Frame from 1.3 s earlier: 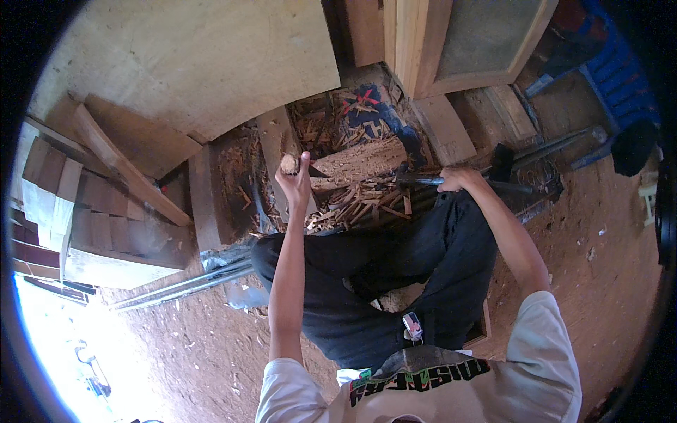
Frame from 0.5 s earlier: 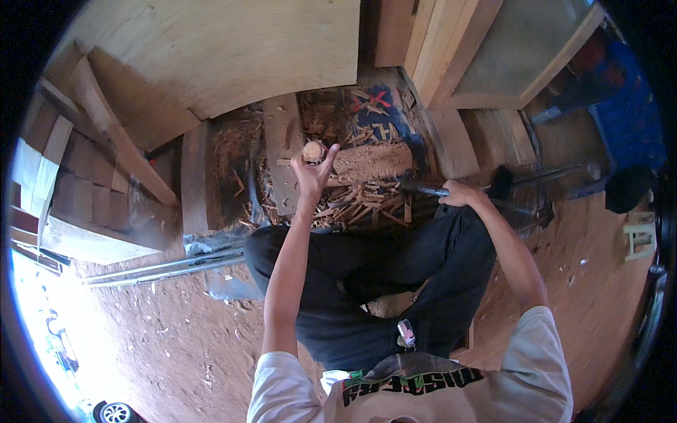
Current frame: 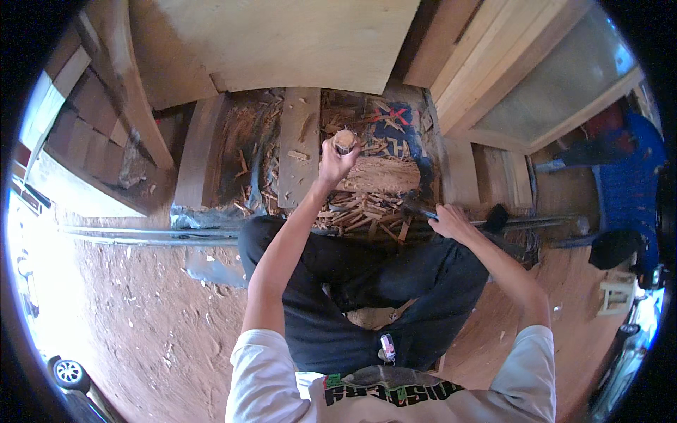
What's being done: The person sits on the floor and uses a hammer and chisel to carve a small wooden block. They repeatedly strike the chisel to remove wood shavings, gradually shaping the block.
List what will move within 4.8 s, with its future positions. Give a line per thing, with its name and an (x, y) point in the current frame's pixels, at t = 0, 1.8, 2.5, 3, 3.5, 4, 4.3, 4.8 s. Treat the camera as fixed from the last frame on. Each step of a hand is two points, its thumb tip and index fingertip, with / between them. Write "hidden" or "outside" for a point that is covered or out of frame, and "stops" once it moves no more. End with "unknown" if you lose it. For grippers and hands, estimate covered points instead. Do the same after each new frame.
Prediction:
wooden-handled chisel: (343, 145) (339, 147) (343, 147) (355, 156) (363, 159) (330, 135) (326, 137) (327, 147)
claw hammer: (446, 219) (434, 206) (423, 211) (424, 213) (452, 167) (419, 219) (413, 234) (423, 206)
left hand: (360, 146)/(357, 148) (355, 146)/(351, 151) (358, 146)/(353, 151) (368, 162)/(361, 161) (374, 166)/(366, 163) (344, 133)/(340, 139) (340, 133)/(336, 140) (344, 143)/(329, 142)
right hand: (431, 222)/(442, 216) (422, 205)/(435, 211) (410, 210)/(419, 212) (413, 213)/(425, 218) (436, 183)/(445, 194) (407, 214)/(421, 220) (397, 225)/(411, 231) (407, 205)/(421, 214)

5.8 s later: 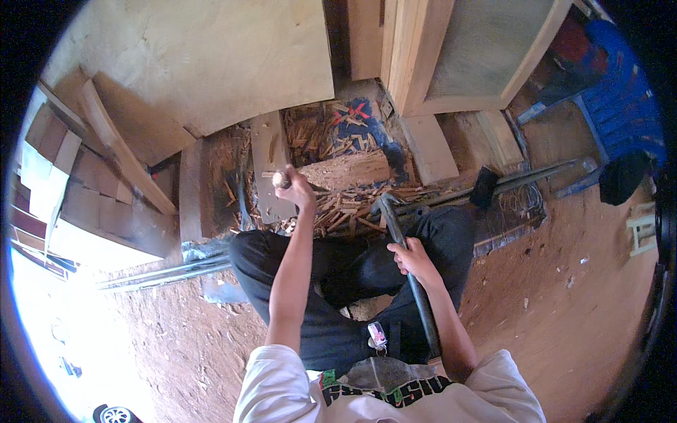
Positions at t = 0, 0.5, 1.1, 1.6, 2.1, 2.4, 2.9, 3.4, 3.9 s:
wooden-handled chisel: (284, 180) (250, 185) (279, 180) (269, 207) (289, 205) (290, 216) (299, 216) stops
claw hammer: (408, 264) (407, 264) (412, 258) (407, 238) (394, 192) (383, 205) (354, 207) stops
black smartphone: (483, 187) (483, 187) hidden hidden hidden hidden (484, 187) (485, 184) (483, 171)
left hand: (287, 166)/(290, 170) (253, 170)/(256, 174) (283, 169)/(282, 174) (275, 199)/(262, 195) (296, 203)/(281, 196) (305, 213)/(299, 212) (313, 212)/(301, 209) stops
right hand: (390, 247)/(398, 253) (389, 246)/(397, 251) (396, 238)/(402, 237) (394, 222)/(401, 220) (373, 171)/(377, 162) (369, 180)/(369, 173) (478, 171)/(492, 171) (472, 187)/(497, 193) (474, 170)/(488, 167)

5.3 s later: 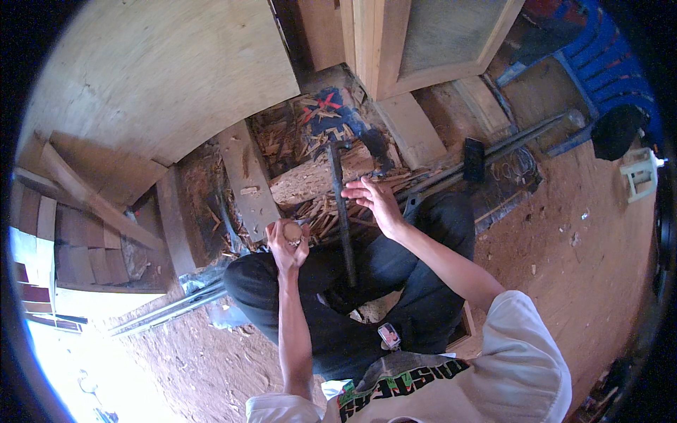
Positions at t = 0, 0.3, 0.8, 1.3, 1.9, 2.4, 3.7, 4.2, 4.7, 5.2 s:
wooden-handled chisel: (292, 234) (294, 234) (294, 233) (294, 234) (294, 234) (292, 231) (288, 234) (233, 195) (250, 189) (251, 193)
claw hammer: (342, 209) (342, 209) (342, 209) (342, 209) (342, 209) (344, 208) (361, 194) (361, 206) (359, 207) (360, 212)
left hand: (304, 227)/(293, 225) (305, 228)/(293, 224) (306, 229)/(293, 225) (305, 228)/(293, 225) (306, 228)/(294, 225) (303, 226)/(291, 223) (299, 227)/(288, 226) (243, 184)/(239, 189) (259, 177)/(256, 181) (261, 180)/(258, 183)
right hand: (366, 180)/(350, 186) (366, 188)/(353, 184) (359, 194)/(353, 181) (374, 190)/(364, 191) (380, 196)/(369, 196) (346, 198)/(348, 195) (343, 186)/(355, 193) stops

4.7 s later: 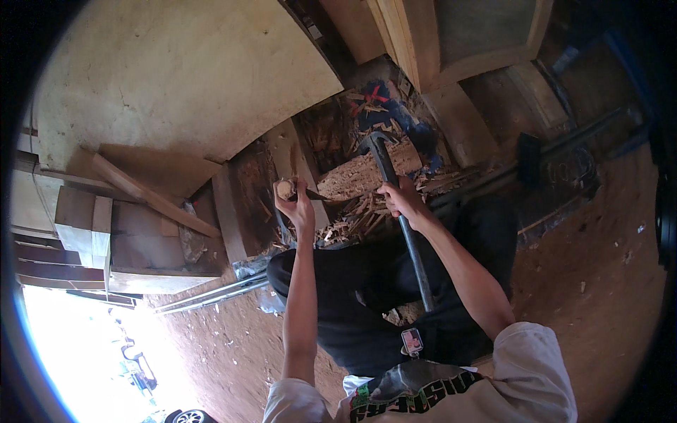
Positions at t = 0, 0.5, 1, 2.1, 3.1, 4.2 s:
wooden-handled chisel: (291, 190) (291, 195) (291, 196) (306, 187) (306, 185) (314, 173)
claw hammer: (400, 209) (401, 214) (402, 217) (187, 287) (310, 237) (210, 229)
left hand: (299, 178)/(297, 183) (300, 182)/(298, 185) (298, 185)/(294, 189) (316, 186)/(310, 181) (316, 183)/(309, 178) (325, 174)/(317, 165)
right hand: (380, 190)/(389, 193) (381, 191)/(390, 196) (380, 193)/(389, 198) (235, 253)/(258, 223) (299, 212)/(325, 214) (248, 184)/(267, 181)

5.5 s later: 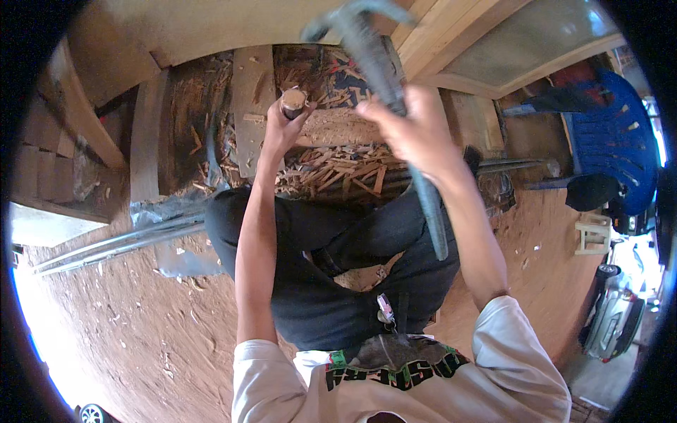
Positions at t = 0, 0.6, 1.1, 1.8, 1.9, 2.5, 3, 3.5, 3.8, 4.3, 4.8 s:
wooden-handled chisel: (292, 106) (296, 106) (285, 107) (298, 90) (290, 89) (263, 106) (268, 113) (271, 115) (267, 112) (261, 106) (254, 106)
claw hammer: (404, 122) (373, 138) (382, 154) (373, 168) (372, 165) (370, 165) (371, 164) (370, 163) (370, 163) (369, 163) (375, 162)
left hand: (315, 107)/(305, 103) (313, 106)/(306, 105) (308, 108)/(302, 106) (310, 90)/(304, 94) (307, 90)/(301, 92) (278, 93)/(268, 96) (284, 99)/(280, 103) (288, 102)/(284, 108) (284, 100)/(278, 106) (277, 96)/(274, 104) (270, 98)/(267, 102)
right hand: (363, 108)/(376, 113) (340, 133)/(355, 134) (346, 140)/(357, 138) (357, 157)/(363, 155) (357, 152)/(362, 152) (356, 152)/(362, 154) (355, 149)/(363, 154) (353, 150)/(362, 154) (353, 150)/(361, 154) (352, 152)/(361, 153) (358, 156)/(364, 153)

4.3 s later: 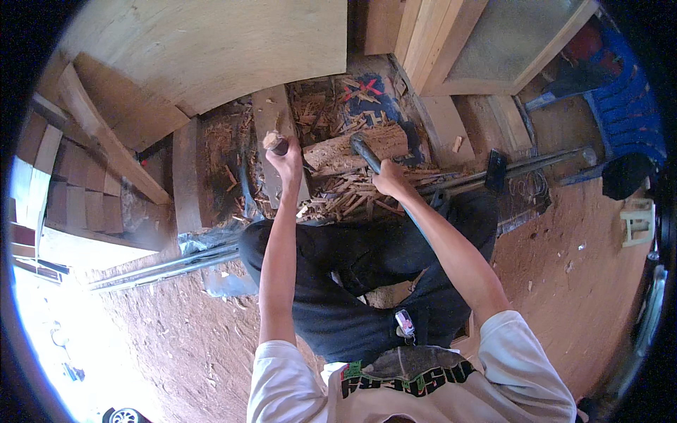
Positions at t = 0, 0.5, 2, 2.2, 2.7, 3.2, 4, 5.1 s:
wooden-handled chisel: (278, 146) (273, 146) (313, 137) (303, 137) (287, 133) (291, 156) (307, 150) (289, 153)
claw hammer: (390, 184) (395, 182) (380, 135) (379, 160) (397, 189) (394, 192) stops
left hand: (291, 135)/(289, 142) (286, 137)/(284, 141) (326, 133)/(324, 134) (318, 131)/(315, 136) (303, 126)/(296, 133) (302, 144)/(300, 148) (324, 140)/(318, 146) (305, 140)/(302, 149)
right hand: (373, 175)/(382, 174) (377, 178)/(384, 174) (349, 113)/(369, 139) (346, 133)/(363, 152) (371, 167)/(388, 181) (368, 167)/(381, 181) stops

